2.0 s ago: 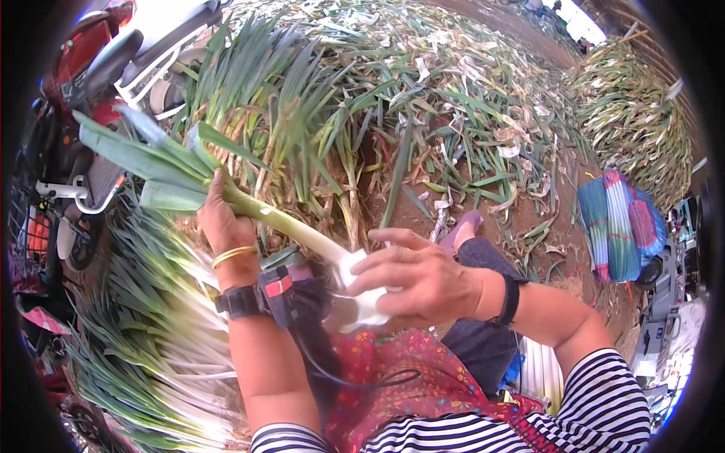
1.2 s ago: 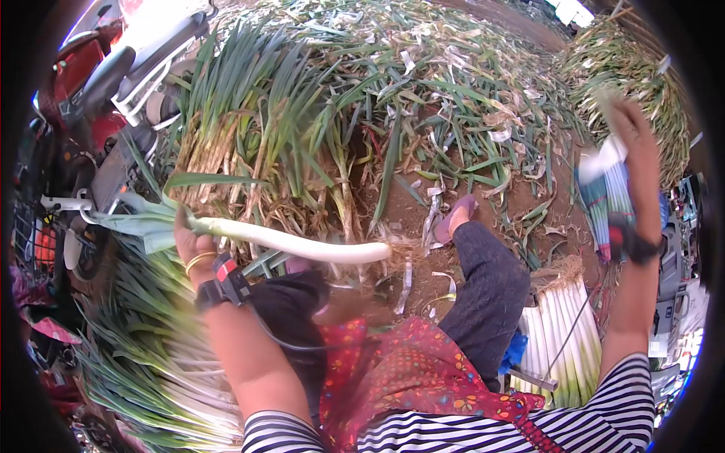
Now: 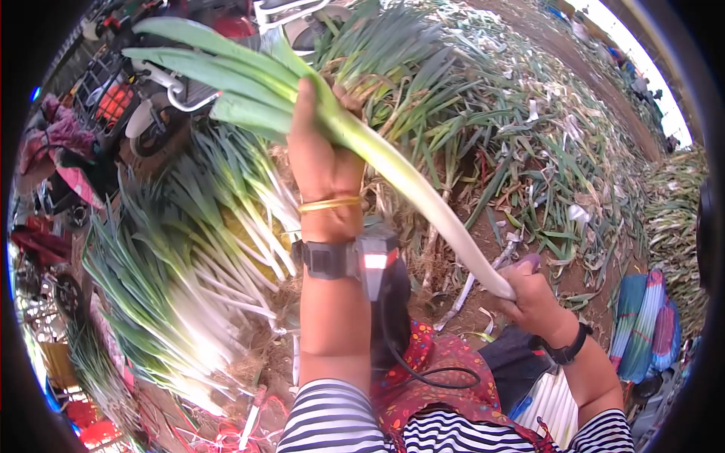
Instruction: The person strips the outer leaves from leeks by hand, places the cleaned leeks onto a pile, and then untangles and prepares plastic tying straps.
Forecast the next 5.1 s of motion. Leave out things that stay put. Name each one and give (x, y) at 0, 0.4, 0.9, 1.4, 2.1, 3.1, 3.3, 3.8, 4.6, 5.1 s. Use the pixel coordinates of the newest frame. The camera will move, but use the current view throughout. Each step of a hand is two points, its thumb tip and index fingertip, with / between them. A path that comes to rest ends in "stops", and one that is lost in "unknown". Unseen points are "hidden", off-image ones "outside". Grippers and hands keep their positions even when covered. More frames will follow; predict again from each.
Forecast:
leek with curved white stalk: (362, 142) (207, 150) (246, 218) (253, 216) (249, 207) (254, 218) (254, 218) (255, 214) hidden hidden
long slender leek: (445, 193) (445, 193) (445, 193) (445, 193) (445, 193) (445, 193) (445, 193) (445, 193) (444, 189) (486, 174)
left hand: (301, 84)/(321, 80) (230, 142)/(228, 134) (281, 255)/(274, 257) (283, 265)/(265, 259) (288, 231)/(265, 224) (291, 241)/(267, 249) (288, 246)/(268, 251) (285, 238)/(278, 248) (287, 215)/(269, 213) (399, 126)/(399, 115)
right hand: (493, 303)/(498, 283) (358, 260)/(344, 235) (439, 281)/(436, 274) (422, 284)/(422, 279) (432, 282)/(434, 282) (423, 270)/(423, 271) (423, 266)/(423, 266) (428, 268)/(428, 268) (431, 232)/(444, 228) (503, 227)/(494, 231)

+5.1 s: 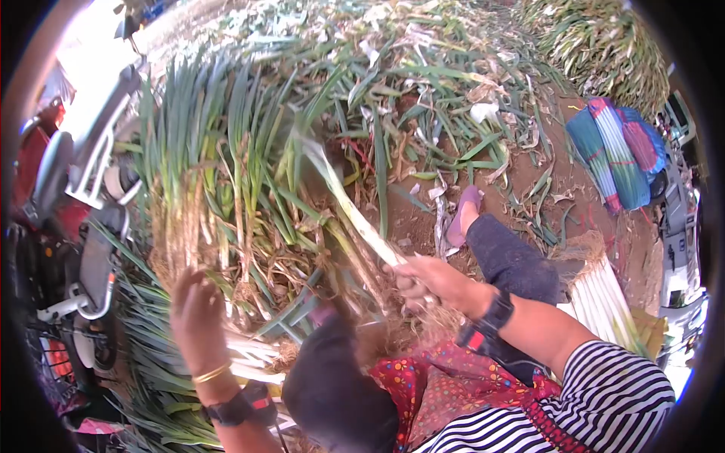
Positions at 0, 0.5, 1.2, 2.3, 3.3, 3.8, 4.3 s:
long slender leek: (346, 204) (409, 261) (333, 307) (224, 364) (325, 336) (331, 368) (243, 371)
left hand: (205, 290)/(198, 273) (411, 204)/(422, 215) (485, 383)/(458, 343) (135, 416)/(142, 405) (398, 393)/(391, 350) outside/(401, 425) outside/(172, 441)
right hand: (400, 268)/(394, 277) (556, 414)/(538, 400) (481, 322)/(468, 316) (613, 159)/(619, 135) (486, 413)/(446, 394) (475, 340)/(460, 355) (576, 141)/(571, 140)

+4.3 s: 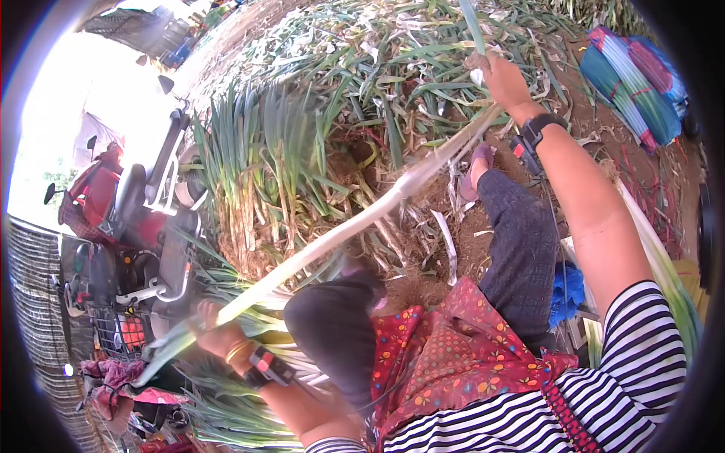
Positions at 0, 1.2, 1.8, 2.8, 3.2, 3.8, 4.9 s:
long slender leek: (263, 289) (276, 293) (259, 288) (246, 385) hidden hidden hidden
leek with straight stalk and narrow leaves: hidden hidden hidden (344, 210) (344, 210) (357, 186) (384, 180)
white strip of leek skin: hidden (321, 286) (338, 244) (408, 284) (412, 168) hidden hidden
left hand: (187, 317)/(193, 308) (201, 278)/(220, 278) (257, 283)/(277, 257) (241, 388)/(242, 401) (204, 293)/(200, 280) (271, 189)/(278, 185) (371, 153)/(389, 147)
right hand: (477, 56)/(485, 59) (320, 291)/(326, 282) (353, 231)/(347, 247) (426, 283)/(435, 276) (427, 177)/(432, 166) (395, 238)/(401, 227) (485, 318)/(490, 305)

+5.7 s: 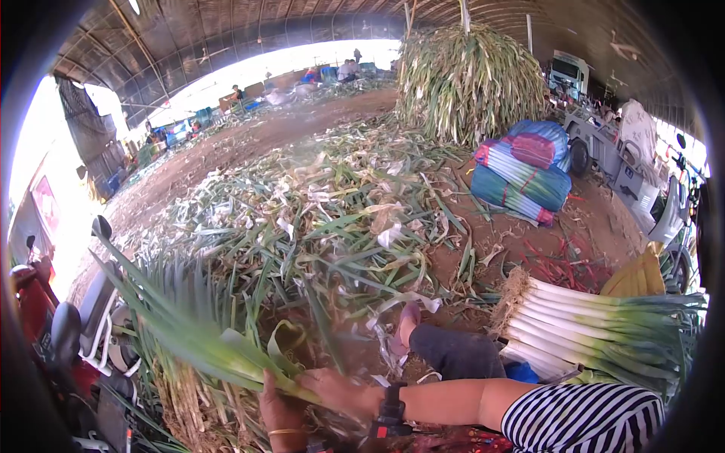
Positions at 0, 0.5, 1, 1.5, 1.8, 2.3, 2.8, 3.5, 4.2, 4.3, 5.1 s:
leek with straight stalk and narrow leaves: (278, 382) (232, 409) (264, 368) (256, 373) (251, 383) (237, 400) (229, 408) (255, 402) (236, 407) (237, 415) (221, 419)
left hand: (266, 370)/(277, 362) (194, 393)/(199, 384) (252, 375)/(253, 365) (239, 370)/(252, 359) (232, 375)/(246, 374) (196, 389)/(209, 385) (191, 391)/(202, 386) (214, 388)/(231, 361) (198, 388)/(208, 386) (189, 397)/(201, 397) (205, 412)/(199, 405)
right hand: (297, 385)/(297, 380) (374, 352)/(372, 352) (293, 371)/(290, 346) (275, 386)/(285, 375) (274, 374)/(283, 376) (343, 312)/(340, 324) (326, 310)/(326, 277) (301, 401)/(308, 410) (344, 416)/(358, 407) (356, 425)/(371, 417) (390, 272)/(393, 248)

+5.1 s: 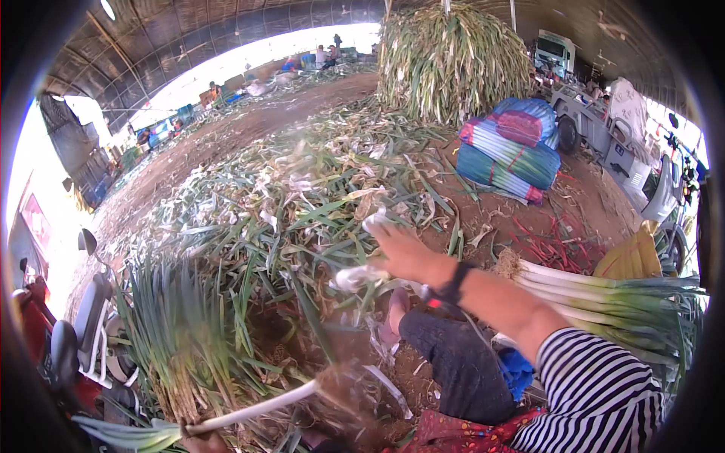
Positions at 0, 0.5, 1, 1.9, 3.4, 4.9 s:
leek with straight stalk and narrow leaves: (215, 424) (222, 401) (203, 444) hidden hidden hidden
leek with broad leaves: (296, 376) (296, 376) (296, 376) (296, 376) (367, 354) (259, 434)
left hand: (198, 419)/(191, 411) (192, 393)/(200, 397) (150, 435)/(155, 428) outside (309, 347)/(322, 344) outside/(212, 447)
right hand: (367, 266)/(368, 239) (293, 391)/(301, 375) (297, 430)/(318, 436) (338, 396)/(341, 393) (451, 431)/(439, 418) (380, 263)/(381, 238)

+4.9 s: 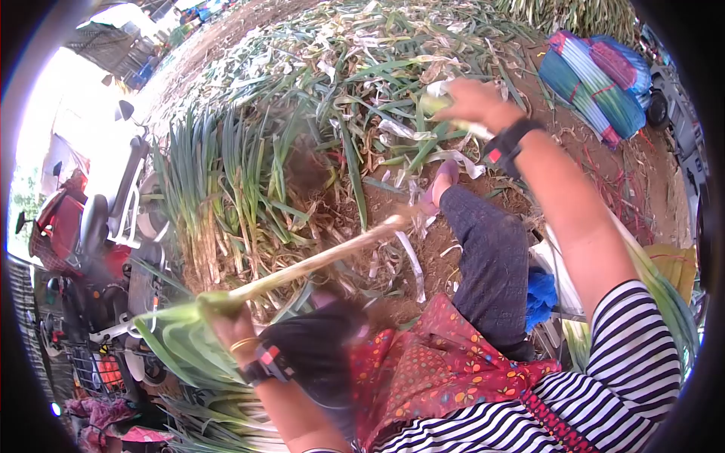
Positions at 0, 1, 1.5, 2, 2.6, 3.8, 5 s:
leek with broad leaves: (266, 283) (241, 317) (260, 284) (280, 289) (293, 274) (247, 309) (250, 291)
green leek leaf with white sheath: hidden hidden hidden hidden hidden (368, 337) (388, 152)
left hand: (209, 300)/(209, 292) (198, 300)/(202, 299) (248, 265)/(237, 247) (278, 281)/(266, 252) (294, 266)/(288, 240) (161, 283)/(174, 288) (175, 317)/(193, 298)
right hand: (433, 107)/(440, 84) (406, 143)/(418, 127) (284, 289)/(293, 291) (304, 282)/(307, 299) (320, 267)/(322, 288) (415, 313)/(432, 297) (379, 70)/(372, 43)

